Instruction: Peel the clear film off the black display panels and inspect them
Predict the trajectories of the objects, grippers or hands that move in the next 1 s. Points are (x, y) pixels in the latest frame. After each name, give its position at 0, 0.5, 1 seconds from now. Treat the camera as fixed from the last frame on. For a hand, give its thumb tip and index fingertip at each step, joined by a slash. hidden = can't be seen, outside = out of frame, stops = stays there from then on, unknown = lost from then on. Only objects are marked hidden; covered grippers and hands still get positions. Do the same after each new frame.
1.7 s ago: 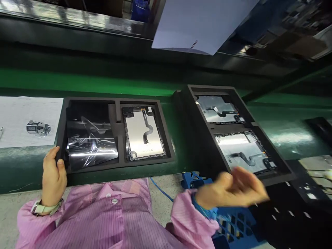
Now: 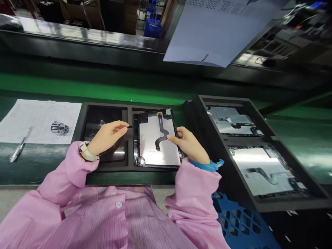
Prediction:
black display panel with clear film: (157, 138) (138, 126) (134, 124)
right hand: (165, 135)/(172, 135) (154, 132)/(155, 142) (169, 99)/(169, 90)

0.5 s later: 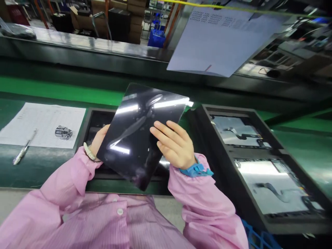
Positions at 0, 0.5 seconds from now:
right hand: (158, 140)/(158, 150) (173, 107)/(173, 98)

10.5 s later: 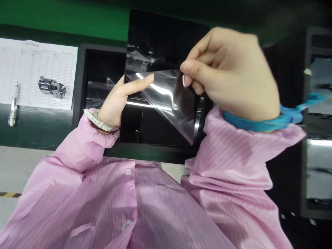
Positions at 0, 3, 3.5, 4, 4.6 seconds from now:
black display panel with clear film: (163, 80) (210, 43) (149, 107) (125, 136) (116, 129)
left hand: (150, 75)/(155, 69) (129, 94)/(125, 80) (130, 110)/(124, 98) (116, 123)/(117, 109) (105, 115)/(100, 95)
right hand: (177, 69)/(190, 68) (243, 101)/(222, 92) (185, 108)/(186, 86) (146, 124)/(150, 111) (162, 105)/(161, 91)

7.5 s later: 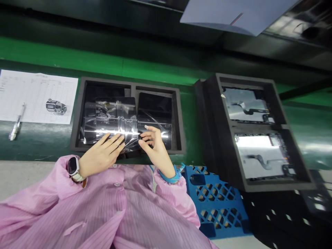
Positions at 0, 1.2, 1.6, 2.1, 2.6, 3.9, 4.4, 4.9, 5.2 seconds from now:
black display panel with clear film: (117, 126) (116, 128) (113, 130) (106, 74) hidden hidden hidden hidden hidden
left hand: (116, 154)/(126, 146) (120, 158)/(126, 152) (105, 142)/(101, 129) unknown
right hand: (139, 140)/(146, 128) (135, 126)/(134, 130) (131, 127)/(135, 126) (156, 117)/(151, 117) unknown

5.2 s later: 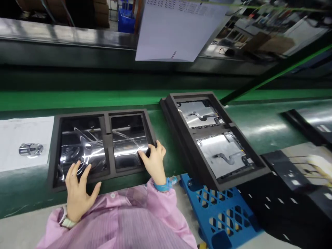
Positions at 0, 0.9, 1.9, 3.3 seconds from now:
black display panel with clear film: (130, 141) (134, 142) (116, 146) (113, 148)
left hand: (97, 181)/(90, 165) (113, 171)/(107, 152) (101, 161)/(102, 152) (110, 161)/(112, 148)
right hand: (139, 150)/(145, 146) (150, 152)/(154, 149) (156, 193)/(152, 198) (179, 186)/(187, 197)

